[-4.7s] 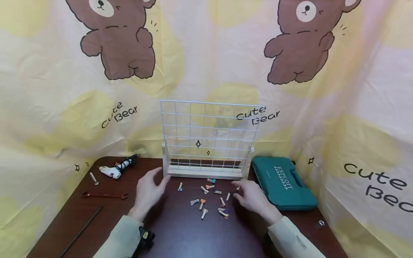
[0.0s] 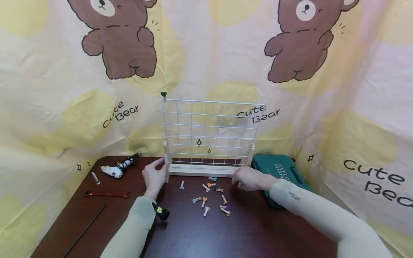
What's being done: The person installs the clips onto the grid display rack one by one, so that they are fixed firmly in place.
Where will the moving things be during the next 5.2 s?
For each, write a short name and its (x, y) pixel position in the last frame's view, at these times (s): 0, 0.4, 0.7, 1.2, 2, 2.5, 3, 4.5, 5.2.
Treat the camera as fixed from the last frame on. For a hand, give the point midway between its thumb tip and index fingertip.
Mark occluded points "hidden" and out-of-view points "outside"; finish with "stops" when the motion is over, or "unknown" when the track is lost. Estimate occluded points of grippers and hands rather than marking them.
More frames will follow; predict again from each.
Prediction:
orange heart wooden clip: (239, 184) (238, 185) (235, 184) (231, 182) (212, 148) (189, 106) (174, 97) stops
right hand: (240, 187) (242, 187) (241, 187) (234, 186) (215, 148) (191, 103) (176, 93) (226, 188) (226, 196)

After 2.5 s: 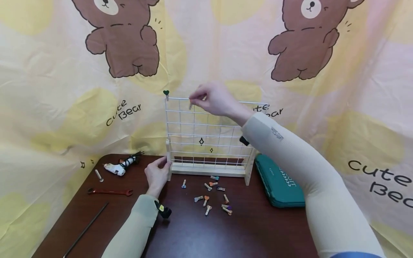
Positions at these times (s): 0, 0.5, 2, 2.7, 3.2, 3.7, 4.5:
orange heart wooden clip: (191, 105) (177, 96) stops
red heart wooden clip: (226, 199) (226, 199) (226, 199) (226, 194) (226, 189) (218, 179) (194, 102)
right hand: (194, 102) (178, 92) (228, 187) (228, 195) (227, 192) (223, 178) (197, 100)

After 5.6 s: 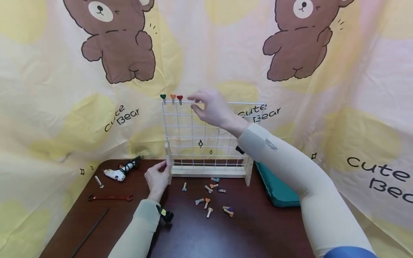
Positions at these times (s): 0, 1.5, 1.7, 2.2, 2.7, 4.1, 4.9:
purple heart wooden clip: (228, 209) (225, 202) (224, 191) (214, 144) (192, 98) (188, 99) (188, 99)
right hand: (193, 103) (232, 203) (230, 192) (216, 143) (194, 97) (223, 193) (233, 212)

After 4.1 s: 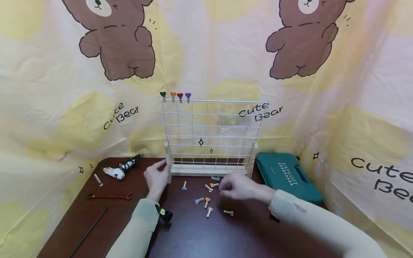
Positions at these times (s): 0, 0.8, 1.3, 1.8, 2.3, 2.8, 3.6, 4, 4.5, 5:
orange heart wooden clip: (229, 213) (229, 209) (226, 189) (220, 147) (206, 97) (196, 98) stops
dark blue heart wooden clip: (221, 190) (221, 190) (221, 190) (221, 190) (221, 190) (221, 190) (221, 190) (221, 190) (219, 189) (220, 170)
right hand: (224, 193) (234, 212) (228, 189) (223, 148) (209, 97) (196, 95) (218, 146) (224, 184) (223, 189) (222, 171)

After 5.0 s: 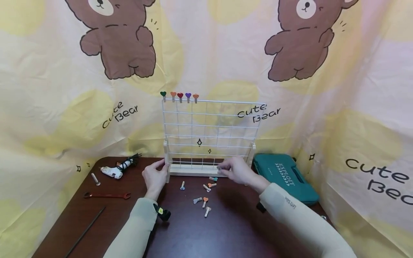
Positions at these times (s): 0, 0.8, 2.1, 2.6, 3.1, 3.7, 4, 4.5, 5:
dark blue heart wooden clip: (219, 170) (205, 98) stops
pale blue heart wooden clip: (197, 200) (197, 200) (197, 200) (195, 196) (204, 142) (211, 98) stops
right hand: (220, 171) (207, 96) (199, 189) (196, 196) (205, 142) (212, 94) (214, 93) (213, 145) (206, 200)

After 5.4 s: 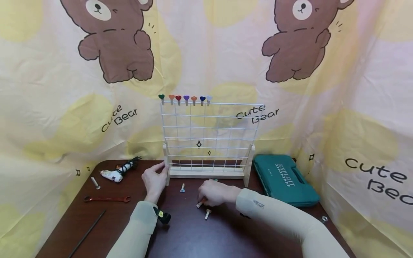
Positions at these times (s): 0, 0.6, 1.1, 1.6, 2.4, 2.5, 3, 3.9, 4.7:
orange heart wooden clip: (201, 204) (212, 151) (219, 98) stops
cream heart wooden clip: (208, 214) (208, 214) (208, 214) (208, 214) (207, 214) (207, 214) (208, 207) (214, 165) (225, 101)
right hand: (206, 204) (214, 151) (220, 97) (221, 98) (210, 211) (211, 214) (213, 207) (220, 165) (227, 99)

